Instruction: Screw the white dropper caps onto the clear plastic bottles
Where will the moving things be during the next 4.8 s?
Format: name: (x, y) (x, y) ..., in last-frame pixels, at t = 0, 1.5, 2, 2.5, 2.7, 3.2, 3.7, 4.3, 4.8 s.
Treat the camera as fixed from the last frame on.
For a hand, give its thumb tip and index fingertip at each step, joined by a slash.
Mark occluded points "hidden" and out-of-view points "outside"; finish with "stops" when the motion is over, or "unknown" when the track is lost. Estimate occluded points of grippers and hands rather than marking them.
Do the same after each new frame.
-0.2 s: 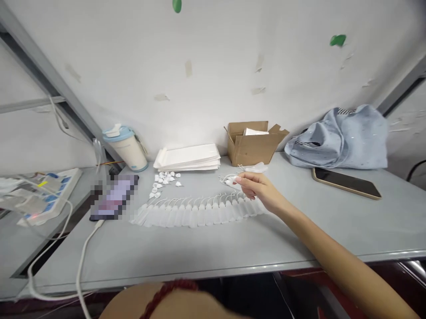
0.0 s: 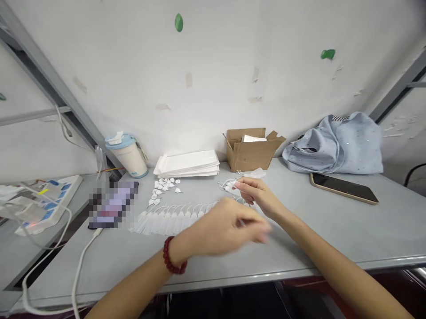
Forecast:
clear plastic bottle: (238, 191) (233, 202) (228, 194) stops
white dropper cap: (232, 186) (227, 201) (222, 195) (222, 195) (220, 196) (222, 198) stops
left hand: (262, 230)/(255, 240) (229, 204)/(230, 201) (225, 191)/(223, 201) (225, 196)/(220, 211) (223, 198)/(223, 202) (223, 195)/(224, 211) (225, 203)/(221, 209) (225, 197)/(222, 212) (224, 203)/(223, 206)
right hand: (235, 183)/(238, 191) (227, 189)/(237, 203) (228, 191)/(226, 193) (229, 191)/(231, 200) (229, 190)/(228, 196) (230, 195)/(225, 194) (229, 190)/(228, 197) (229, 191)/(228, 195) (229, 191)/(232, 196)

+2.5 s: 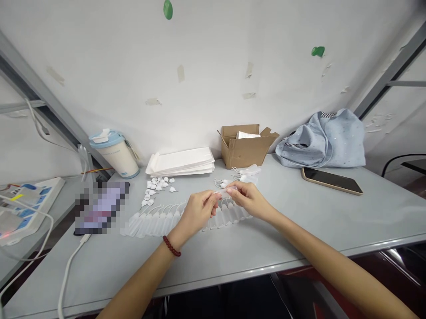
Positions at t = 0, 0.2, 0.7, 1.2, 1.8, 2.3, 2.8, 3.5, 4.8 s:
clear plastic bottle: (225, 191) (223, 192) (226, 192) (225, 194) (225, 194) (226, 193) (239, 174) (243, 172) hidden
white dropper cap: (219, 193) (217, 193) (219, 196) (220, 198) (219, 196) (219, 196) (230, 173) hidden hidden
clear plastic bottle: (259, 206) (259, 206) (259, 206) (259, 206) (259, 206) (259, 206) (259, 206) (259, 206) (237, 190)
white dropper cap: (172, 190) (172, 190) (172, 190) (172, 190) (172, 190) (172, 190) (173, 189) (174, 188) (220, 194)
left hand: (221, 193)/(217, 209) (220, 196)/(220, 200) (220, 193)/(221, 209) (221, 201)/(218, 207) (222, 194)/(219, 210) (221, 200)/(220, 204) (182, 182)/(183, 177) (172, 191)/(178, 186) (222, 196)/(220, 189)
right hand: (226, 189)/(228, 197) (226, 188)/(225, 194) (227, 192)/(221, 191) (226, 188)/(225, 194) (226, 188)/(225, 193) (226, 188)/(229, 193) (237, 174)/(231, 171) (253, 183)/(248, 186) (238, 195)/(237, 192)

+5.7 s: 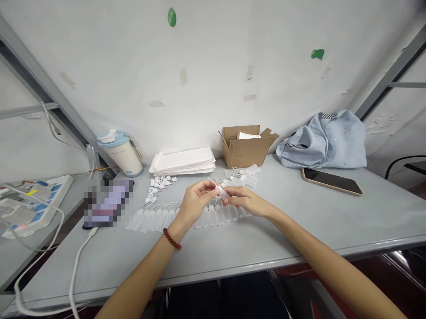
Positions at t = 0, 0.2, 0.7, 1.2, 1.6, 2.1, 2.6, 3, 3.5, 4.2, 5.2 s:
white dropper cap: (217, 188) (215, 188) (217, 190) (218, 193) (215, 196) (215, 197) (216, 194) (218, 193) stops
left hand: (222, 190)/(219, 189) (219, 189)/(215, 189) (217, 191)/(216, 187) (218, 192)/(217, 194) (217, 197)/(219, 196) (217, 191)/(213, 202) (219, 195)/(217, 196) (220, 192)/(217, 196) (222, 195)/(219, 194) (221, 195)/(220, 196) (221, 194)/(217, 211)
right hand: (226, 200)/(224, 206) (223, 198)/(218, 199) (225, 192)/(218, 196) (223, 195)/(217, 199) (222, 196)/(218, 202) (220, 196)/(216, 200) (222, 191)/(220, 197) (221, 189)/(225, 196) (224, 184)/(232, 195) (226, 186)/(226, 189) (226, 186)/(226, 191)

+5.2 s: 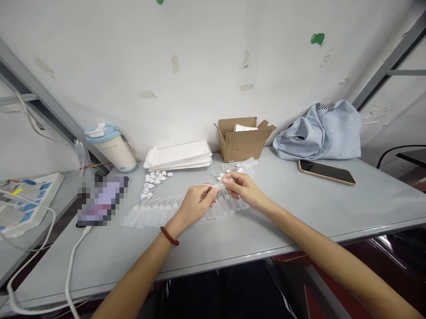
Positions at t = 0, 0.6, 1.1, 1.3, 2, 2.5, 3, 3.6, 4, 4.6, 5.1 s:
clear plastic bottle: (223, 185) (223, 188) (223, 188) (224, 188) (224, 189) (240, 165) (244, 167) (246, 165) hidden hidden hidden
white dropper cap: (216, 188) (217, 189) (218, 190) (218, 191) (220, 192) (232, 164) (236, 166) hidden hidden hidden hidden
clear plastic bottle: hidden hidden hidden hidden hidden (249, 199) (249, 199) (249, 199) (250, 199) (231, 181) (221, 190)
white dropper cap: hidden hidden hidden hidden hidden hidden (150, 193) (177, 186) (196, 183) (208, 186) (211, 185)
left hand: (218, 187)/(214, 204) (218, 189)/(215, 203) (219, 194)/(215, 205) (220, 193)/(216, 203) (221, 196)/(217, 201) (169, 185)/(172, 183) (147, 192)/(151, 190) (176, 186)/(178, 180) (198, 186)/(201, 182) (210, 184)/(207, 185) (214, 185)/(208, 184)
right hand: (223, 179)/(223, 185) (223, 178)/(229, 187) (220, 179)/(233, 188) (220, 178)/(235, 188) (220, 179)/(231, 188) (240, 165)/(234, 162) (243, 168)/(237, 166) (245, 182)/(254, 186) (249, 199)/(257, 202) (237, 186)/(237, 188) (223, 194)/(220, 195)

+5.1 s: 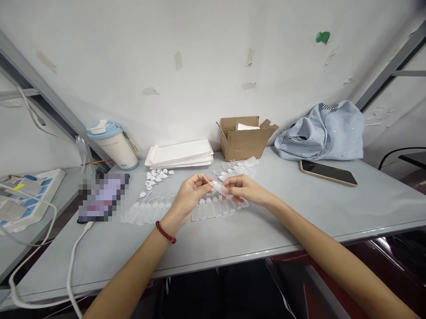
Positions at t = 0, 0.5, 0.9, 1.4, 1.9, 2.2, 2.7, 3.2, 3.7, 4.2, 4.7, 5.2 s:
white dropper cap: (213, 183) (215, 183) (216, 185) (215, 188) (216, 186) (217, 185) (217, 189) (217, 187) (215, 186) (217, 188) (221, 191) (218, 185)
left hand: (215, 184)/(210, 183) (218, 188)/(212, 186) (219, 188)/(213, 185) (217, 187)/(212, 187) (218, 186)/(217, 186) (218, 185)/(218, 185) (219, 191)/(222, 190) (223, 188)/(221, 192) (218, 181)/(215, 197) (221, 191)/(221, 189) (219, 194)/(218, 198) (221, 186)/(218, 197)
right hand: (225, 193)/(221, 194) (224, 179)/(228, 191) (223, 177)/(231, 189) (222, 182)/(231, 193) (224, 178)/(232, 189) (223, 178)/(233, 189) (224, 179)/(234, 192) (225, 176)/(233, 189) (221, 183)/(222, 185) (223, 178)/(229, 191) (223, 177)/(231, 190) (222, 180)/(222, 180)

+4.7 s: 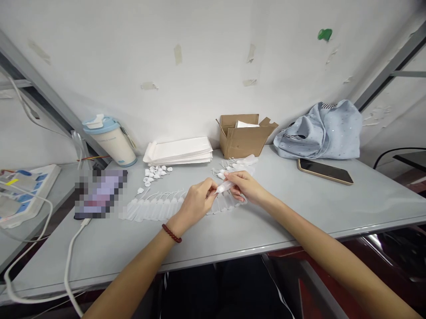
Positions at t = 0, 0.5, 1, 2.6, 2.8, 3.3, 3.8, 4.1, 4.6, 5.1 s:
clear plastic bottle: (226, 185) (224, 179) (224, 182) (224, 184) (223, 184) (232, 168) (239, 165) (239, 164) (241, 166) hidden
white dropper cap: (220, 188) (217, 181) (218, 183) (218, 186) (217, 185) (223, 167) (231, 164) (231, 163) hidden hidden
white dropper cap: (140, 191) (140, 191) (140, 191) (140, 191) (140, 191) (145, 190) (148, 189) (150, 188) (154, 185) hidden
left hand: (218, 191)/(218, 194) (220, 182)/(217, 193) (219, 187)/(219, 189) (220, 188)/(214, 199) (220, 189)/(215, 194) (171, 170)/(173, 169) (138, 187)/(136, 190) (153, 189)/(147, 191) (158, 188)/(154, 187) unknown
right hand: (223, 174)/(230, 187) (222, 177)/(221, 177) (223, 175)/(229, 185) (223, 178)/(225, 186) (223, 178)/(225, 184) (229, 170)/(225, 165) (237, 168)/(232, 162) (236, 168)/(233, 159) (239, 165)/(237, 164) (239, 189)/(244, 191)

